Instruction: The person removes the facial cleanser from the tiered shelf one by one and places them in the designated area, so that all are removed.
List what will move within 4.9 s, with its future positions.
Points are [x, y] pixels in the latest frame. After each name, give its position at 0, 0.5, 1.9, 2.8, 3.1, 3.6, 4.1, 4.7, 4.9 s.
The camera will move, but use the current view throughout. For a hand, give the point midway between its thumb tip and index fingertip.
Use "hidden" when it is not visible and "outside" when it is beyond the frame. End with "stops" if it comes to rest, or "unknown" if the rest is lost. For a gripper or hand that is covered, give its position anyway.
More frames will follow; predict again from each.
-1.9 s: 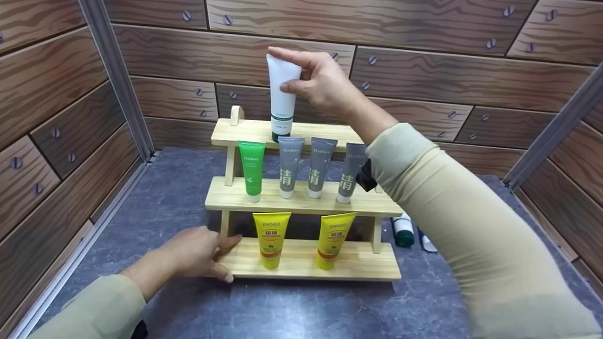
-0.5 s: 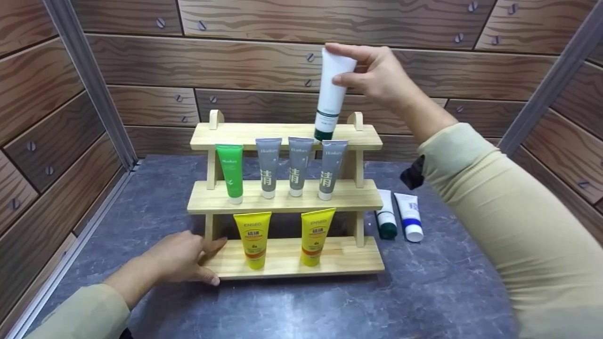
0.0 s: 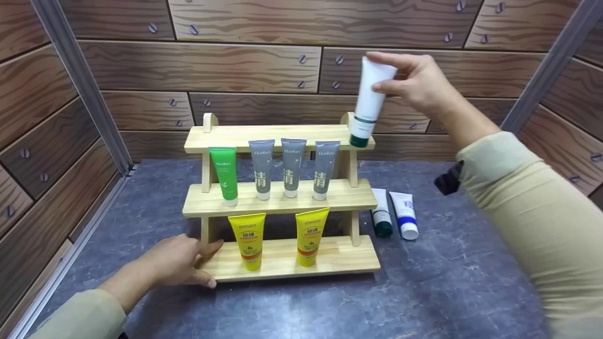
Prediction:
white tube with dark green cap: hidden [410, 113] [442, 173] [444, 198] [442, 203] [438, 210] [437, 214] stops

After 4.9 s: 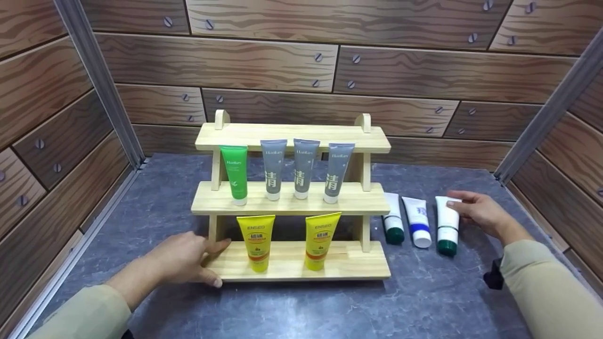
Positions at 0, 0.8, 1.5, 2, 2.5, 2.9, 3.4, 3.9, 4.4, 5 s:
right hand: [451, 202] [442, 203] [442, 202] [445, 204] [453, 206] [459, 197] [456, 181] [439, 165] [410, 159] [370, 159]

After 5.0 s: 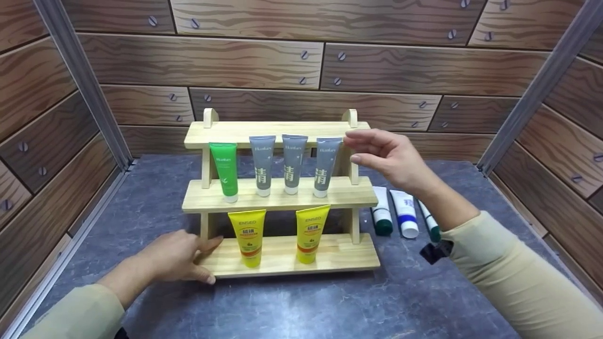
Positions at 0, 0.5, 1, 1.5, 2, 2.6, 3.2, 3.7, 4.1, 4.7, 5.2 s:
gray tube with white cap: [324, 167] [324, 167] [324, 167] [326, 168] [340, 174] [362, 177] [388, 176] [402, 177] [412, 181] [426, 188] [438, 193]
right hand: [357, 153] [339, 151] [331, 154] [333, 154] [346, 154] [369, 157] [393, 157] [408, 157] [417, 162] [428, 170] [440, 175]

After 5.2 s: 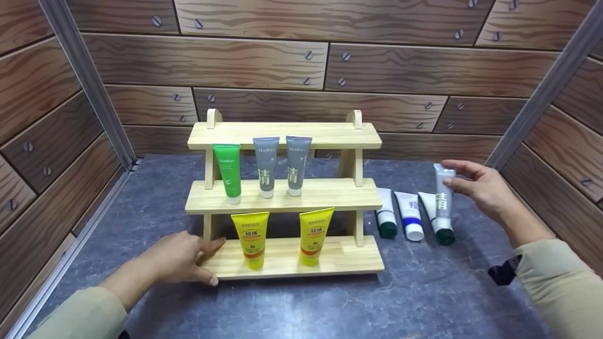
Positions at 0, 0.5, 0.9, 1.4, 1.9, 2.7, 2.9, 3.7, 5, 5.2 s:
gray tube with white cap: [444, 195] [455, 201] [461, 204] [467, 210] [467, 214] [461, 216] [461, 218] stops
right hand: [446, 178] [456, 183] [460, 186] [463, 192] [462, 196] [460, 197] [457, 198] [460, 200] stops

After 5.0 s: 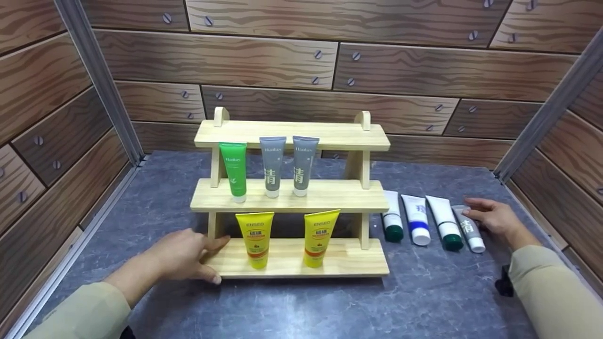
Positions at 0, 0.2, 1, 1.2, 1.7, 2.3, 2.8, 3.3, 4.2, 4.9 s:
right hand: [467, 209] [468, 210] [471, 213] [472, 213] [477, 209] [465, 177] [433, 164] [381, 164] [328, 158] [311, 151]

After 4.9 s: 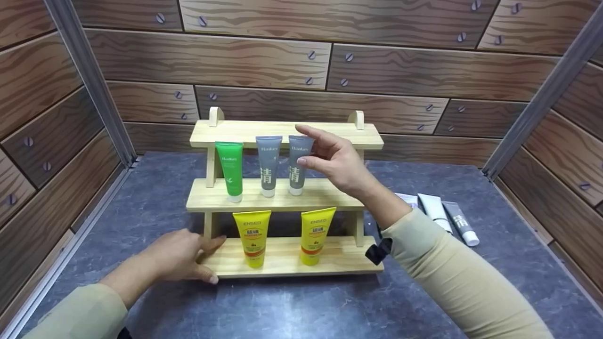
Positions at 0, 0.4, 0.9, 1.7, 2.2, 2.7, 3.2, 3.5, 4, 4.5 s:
gray tube with white cap: [298, 165] [299, 166] [320, 168] [383, 170] [421, 170] [441, 175] [451, 181] [458, 185] [469, 194] [478, 202]
right hand: [307, 150] [306, 152] [330, 149] [394, 153] [431, 153] [450, 157] [457, 163] [465, 168] [478, 177] [484, 184]

